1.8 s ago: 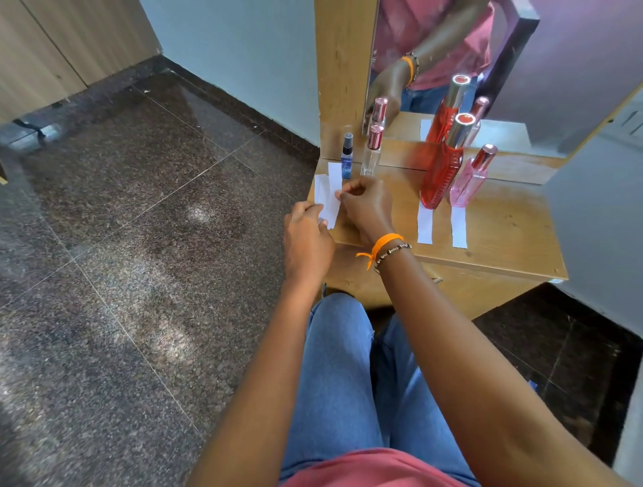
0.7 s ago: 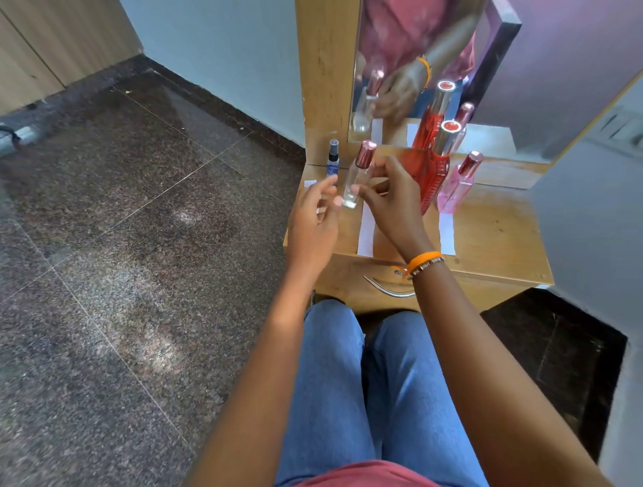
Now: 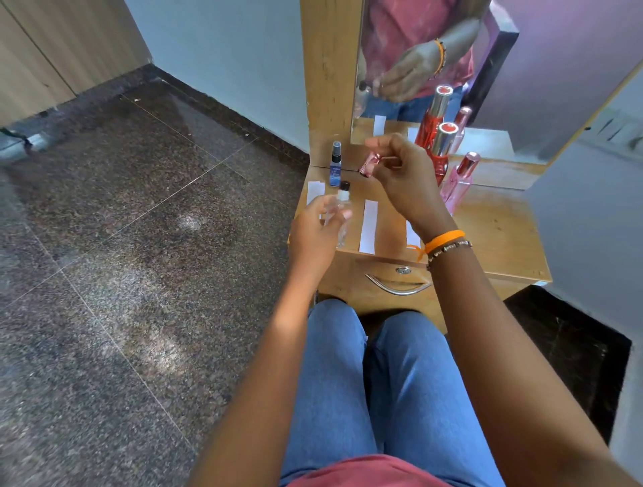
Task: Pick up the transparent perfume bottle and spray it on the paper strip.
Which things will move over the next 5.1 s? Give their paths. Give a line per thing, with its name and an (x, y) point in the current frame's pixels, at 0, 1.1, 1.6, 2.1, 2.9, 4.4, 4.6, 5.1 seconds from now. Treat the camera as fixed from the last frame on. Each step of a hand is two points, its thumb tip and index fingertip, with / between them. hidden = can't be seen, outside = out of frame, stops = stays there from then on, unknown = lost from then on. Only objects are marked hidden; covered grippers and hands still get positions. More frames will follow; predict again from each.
transparent perfume bottle: (341, 216) (407, 223) (421, 224) (423, 230) (426, 235) (488, 238) (509, 220) (493, 202)
rose-gold perfume cap: (370, 165) (360, 185) stops
white paper strip: (369, 226) (369, 226) (375, 226) (390, 227) (411, 251) (493, 256) (515, 241) (533, 223)
left hand: (347, 208)/(343, 198) (366, 210)/(365, 193) (375, 220)/(366, 203) (384, 213)/(388, 216) (404, 234)/(404, 216) (458, 235)/(453, 217) (465, 235)/(463, 222) (460, 239)/(469, 231)
right hand: (372, 169)/(366, 148) (394, 240)/(403, 213) (410, 220)/(410, 214) (422, 214)/(406, 208) (409, 239)/(415, 197) (469, 232)/(480, 219) (487, 220)/(504, 208) (491, 204)/(497, 195)

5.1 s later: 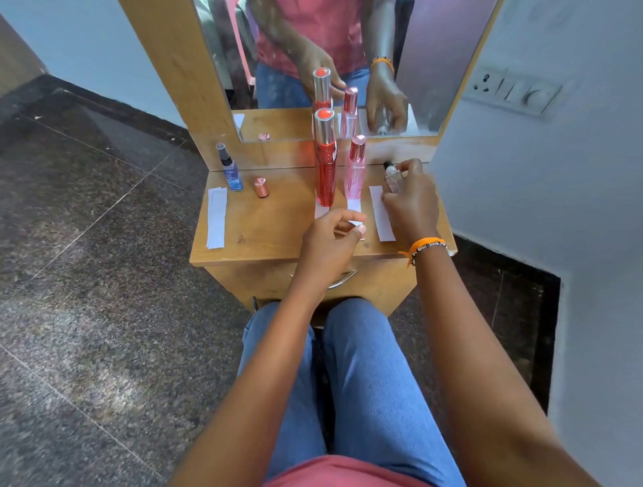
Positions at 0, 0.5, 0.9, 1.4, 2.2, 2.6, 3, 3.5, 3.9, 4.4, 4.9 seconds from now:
transparent perfume bottle: (396, 181) (361, 225) (337, 237) (328, 245) (353, 247) (361, 245) (386, 220) (383, 176) stops
rose-gold perfume cap: (261, 187) (260, 184) (288, 198) (317, 212) (354, 204) (375, 206) (402, 185) (393, 146) (388, 150) stops
left hand: (362, 226)/(369, 216) (274, 187)/(255, 164) (281, 182)/(285, 186) (311, 200)/(322, 212) (357, 275)/(362, 254) (363, 267)/(369, 245) (377, 247)/(367, 209) (354, 237)/(362, 226) (343, 235)/(352, 225) (218, 234)/(207, 216) (218, 239)/(207, 212)
right hand: (393, 183)/(399, 172) (347, 233)/(355, 210) (325, 246)/(327, 215) (319, 249)/(314, 195) (363, 203)/(351, 186) (354, 215)/(376, 192) (384, 226)/(388, 196) (383, 181)/(385, 158) (386, 185)/(400, 158) (249, 227)/(236, 218) (222, 221)/(221, 196)

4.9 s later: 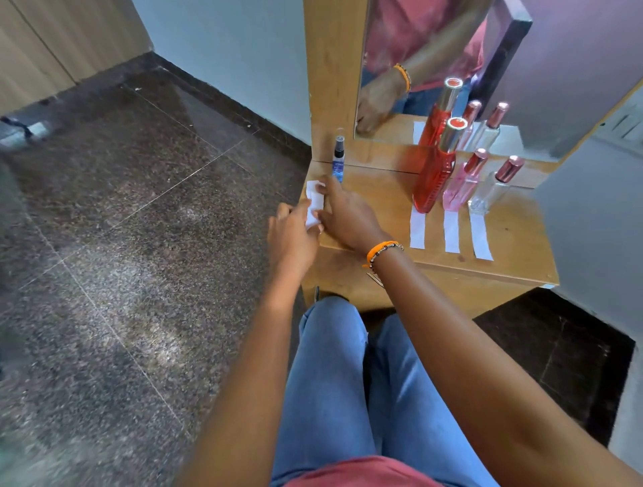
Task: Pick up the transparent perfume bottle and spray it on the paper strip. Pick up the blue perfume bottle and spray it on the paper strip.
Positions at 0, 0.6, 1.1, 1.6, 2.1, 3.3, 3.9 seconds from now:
small blue perfume bottle: (338, 167) (338, 167) (338, 167) (338, 167) (354, 197) (382, 258) (373, 232)
small clear spray cap: (340, 141) (340, 141) (340, 141) (340, 141) (366, 168) (446, 186) (398, 226)
white paper strip: (314, 202) (318, 203) (360, 217) (374, 226) stops
left hand: (315, 225)/(308, 199) (321, 226)/(310, 200) (333, 211)/(322, 190) (332, 220)/(337, 193) (358, 212)/(354, 184) (396, 230)/(413, 252) (378, 225)/(388, 206)
right hand: (320, 209)/(322, 185) (325, 198)/(338, 170) (367, 210)/(378, 177) (342, 179)/(343, 146) (352, 202)/(360, 188) (439, 185)/(433, 192) (407, 226)/(408, 200)

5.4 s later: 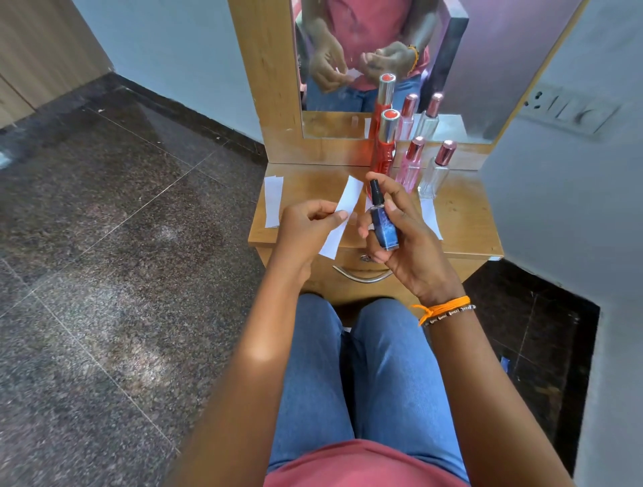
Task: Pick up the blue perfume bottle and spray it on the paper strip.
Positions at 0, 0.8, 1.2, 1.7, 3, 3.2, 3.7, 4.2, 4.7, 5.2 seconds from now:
small blue perfume bottle: (383, 224) (400, 216) (399, 223) (400, 222) (478, 219) (483, 203) (477, 199) (476, 213) (453, 238) (460, 237)
small clear spray cap: hidden hidden hidden hidden hidden hidden hidden (432, 212) (442, 206) (449, 211)
white paper strip: (342, 217) (371, 231) (377, 238) (379, 239) (451, 231) (466, 219) (469, 211) (479, 205) stops
left hand: (345, 212)/(348, 209) (372, 226)/(378, 204) (380, 232)/(381, 209) (382, 234)/(384, 212) (371, 217)/(376, 217) (408, 216)/(410, 215) (432, 220)/(435, 218) (433, 208)/(435, 209) (439, 197)/(445, 202) (447, 205)/(452, 213)
right hand: (382, 200)/(363, 178) (384, 219)/(379, 188) (390, 229)/(381, 193) (392, 227)/(386, 201) (452, 217)/(475, 199) (465, 206)/(487, 185) (464, 201)/(483, 178) (461, 209)/(479, 188) (438, 231)/(460, 199) (442, 235)/(447, 204)

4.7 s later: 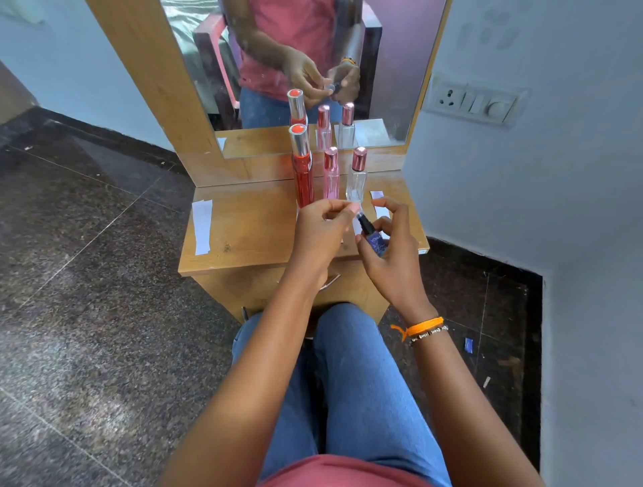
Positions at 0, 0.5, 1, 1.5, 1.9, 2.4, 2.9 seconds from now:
small blue perfume bottle: (374, 239) (379, 237) (403, 222) (390, 180) (381, 181) stops
small clear spray cap: (358, 211) (365, 214) (409, 191) (400, 158) (387, 159) stops
left hand: (355, 202)/(360, 206) (363, 208)/(369, 216) (364, 229)/(374, 220) (375, 237)/(385, 215) stops
right hand: (358, 235)/(373, 202) (363, 238)/(361, 208) (405, 216)/(411, 177) (400, 185)/(401, 147) (390, 183)/(390, 146) (387, 185)/(388, 149) (389, 185)/(394, 148)

